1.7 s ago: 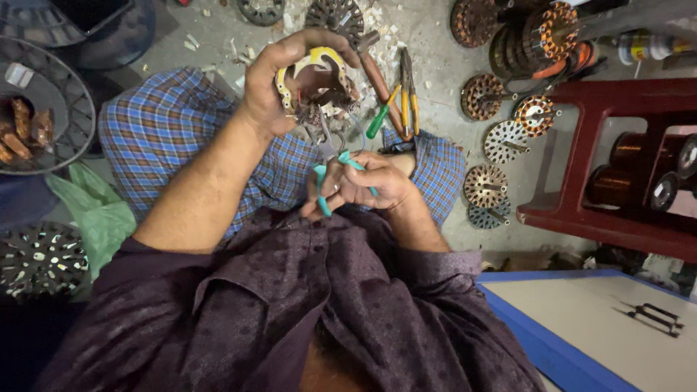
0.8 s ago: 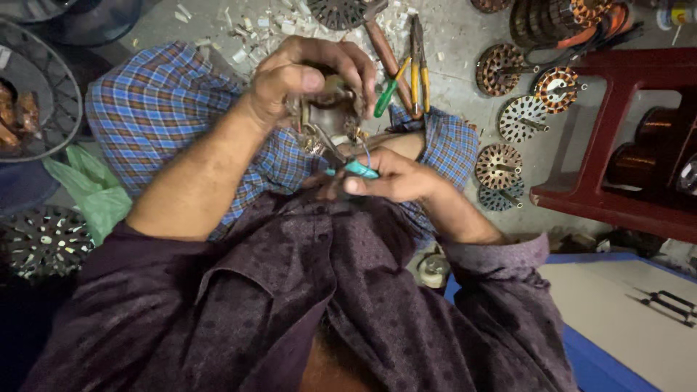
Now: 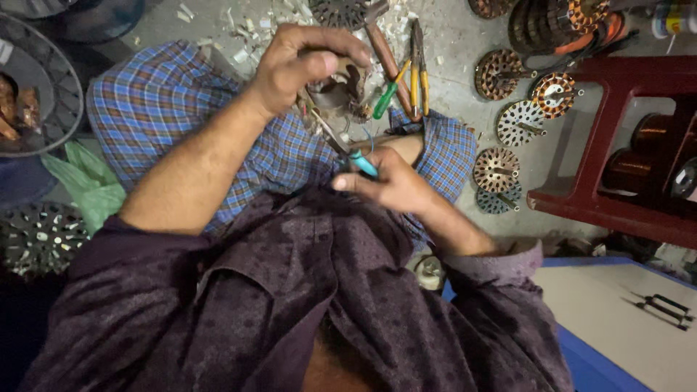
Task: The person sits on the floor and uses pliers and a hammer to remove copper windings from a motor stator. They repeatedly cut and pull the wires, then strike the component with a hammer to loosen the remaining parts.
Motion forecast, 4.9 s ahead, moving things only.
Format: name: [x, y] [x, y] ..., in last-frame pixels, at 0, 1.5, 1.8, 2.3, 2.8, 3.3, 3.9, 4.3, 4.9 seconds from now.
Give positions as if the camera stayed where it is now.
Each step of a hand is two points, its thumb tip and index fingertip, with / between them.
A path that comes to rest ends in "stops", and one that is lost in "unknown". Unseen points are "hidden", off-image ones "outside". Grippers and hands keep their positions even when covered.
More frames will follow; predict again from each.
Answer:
reddish-brown motor stator: [332, 89] [336, 75] [336, 75] [329, 69] [328, 79] [333, 84] [335, 75] [333, 70] [327, 61]
teal-handled pliers: [351, 155] [371, 136] [375, 138] [356, 146] [396, 121] [410, 127] [387, 104] [381, 103] [375, 107]
left hand: [326, 68]/[357, 60] [338, 87]/[356, 40] [337, 86]/[361, 39] [310, 25]/[323, 36] [317, 47]/[329, 45] [344, 81]/[343, 66] [349, 39]/[333, 46] [354, 74]/[339, 56] [349, 58]/[334, 38]
right hand: [335, 183]/[360, 184] [388, 153]/[368, 177] [395, 158]/[364, 181] [348, 163]/[353, 151] [380, 141]/[410, 135] [396, 144]/[405, 109] [382, 113]/[384, 96] [380, 117]/[375, 95] [365, 118]/[370, 87]

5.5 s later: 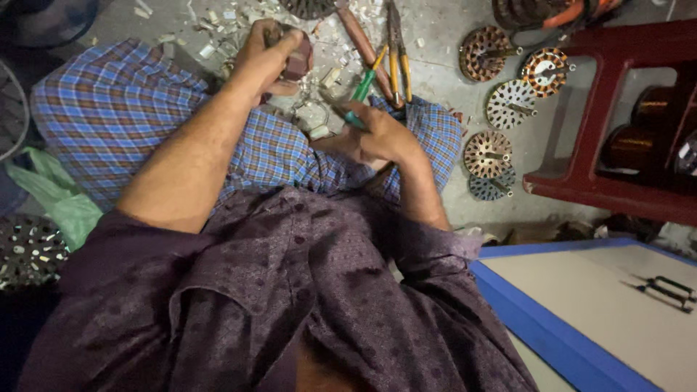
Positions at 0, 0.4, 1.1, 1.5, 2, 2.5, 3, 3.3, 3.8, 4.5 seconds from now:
reddish-brown motor stator: [291, 56] [293, 60] [281, 49] stops
teal-handled pliers: [344, 113] [317, 119] [302, 105] stops
wooden-handled hammer: [362, 42] [362, 42] [360, 38] [382, 23] [318, 55] [328, 44] [325, 52] [354, 35] [304, 55] [299, 59]
yellow-handled pliers: [397, 52] [397, 52] [417, 39] [425, 50] stops
left hand: [298, 33]/[284, 26] [291, 33]/[286, 43] [277, 82]/[277, 13] [285, 75]/[261, 13] [281, 75]/[257, 15] [285, 76]/[259, 17] [282, 79]/[258, 15] [280, 70]/[260, 15] [282, 71]/[259, 16] [283, 79]/[260, 23]
right hand: [347, 129]/[343, 103] [321, 106]/[338, 93] [385, 58]/[384, 57] [380, 48]/[385, 47] [330, 105]/[346, 67] [331, 108]/[343, 71] [335, 109]/[346, 68] [347, 102]/[362, 61] [323, 93]/[329, 59] [320, 92]/[329, 48]

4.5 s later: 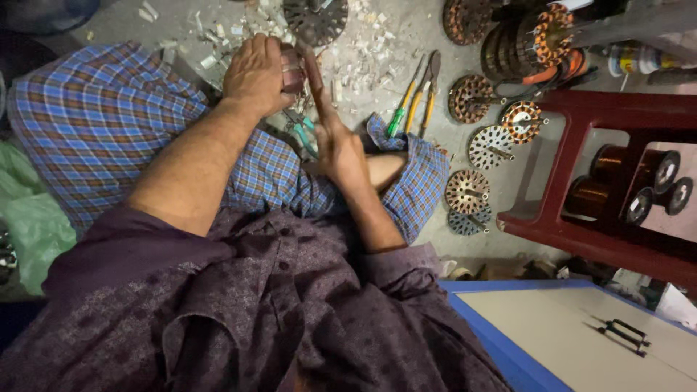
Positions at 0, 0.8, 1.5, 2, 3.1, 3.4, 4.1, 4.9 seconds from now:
reddish-brown motor stator: [289, 69] [289, 72] [289, 75] [289, 74] [312, 58] [303, 42] [310, 69] [293, 65]
wooden-handled hammer: [319, 93] [333, 107] [367, 102] [335, 113] [332, 115] [327, 112] [329, 136] [334, 109]
left hand: [289, 101]/[273, 47] [291, 103]/[274, 47] [291, 103]/[275, 49] [291, 102]/[276, 50] [302, 55]/[300, 27] [276, 14]/[312, 25] [303, 31]/[327, 50] [284, 18]/[292, 35]
right hand: [329, 121]/[343, 83] [332, 151]/[344, 122] [341, 147]/[359, 120] [330, 146]/[347, 115] [321, 148]/[334, 112] [315, 130]/[327, 103] [355, 61]/[356, 52] [338, 142]/[357, 108]

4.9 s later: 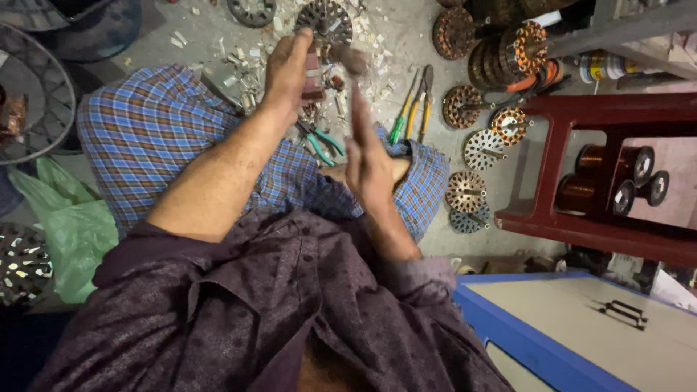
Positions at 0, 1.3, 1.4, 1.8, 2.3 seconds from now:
reddish-brown motor stator: [313, 74] [326, 61] [326, 67] [319, 62] [320, 59]
wooden-handled hammer: [358, 109] [419, 113] [376, 110] [358, 106] [344, 106]
left hand: [305, 33]/[311, 47] [310, 24]/[336, 40] [308, 22]/[336, 40] [295, 15]/[325, 32] [291, 11]/[335, 40]
right hand: [361, 140]/[379, 107] [387, 148]/[419, 116] [376, 143]/[400, 110] [359, 144]/[375, 112] [349, 146]/[364, 114]

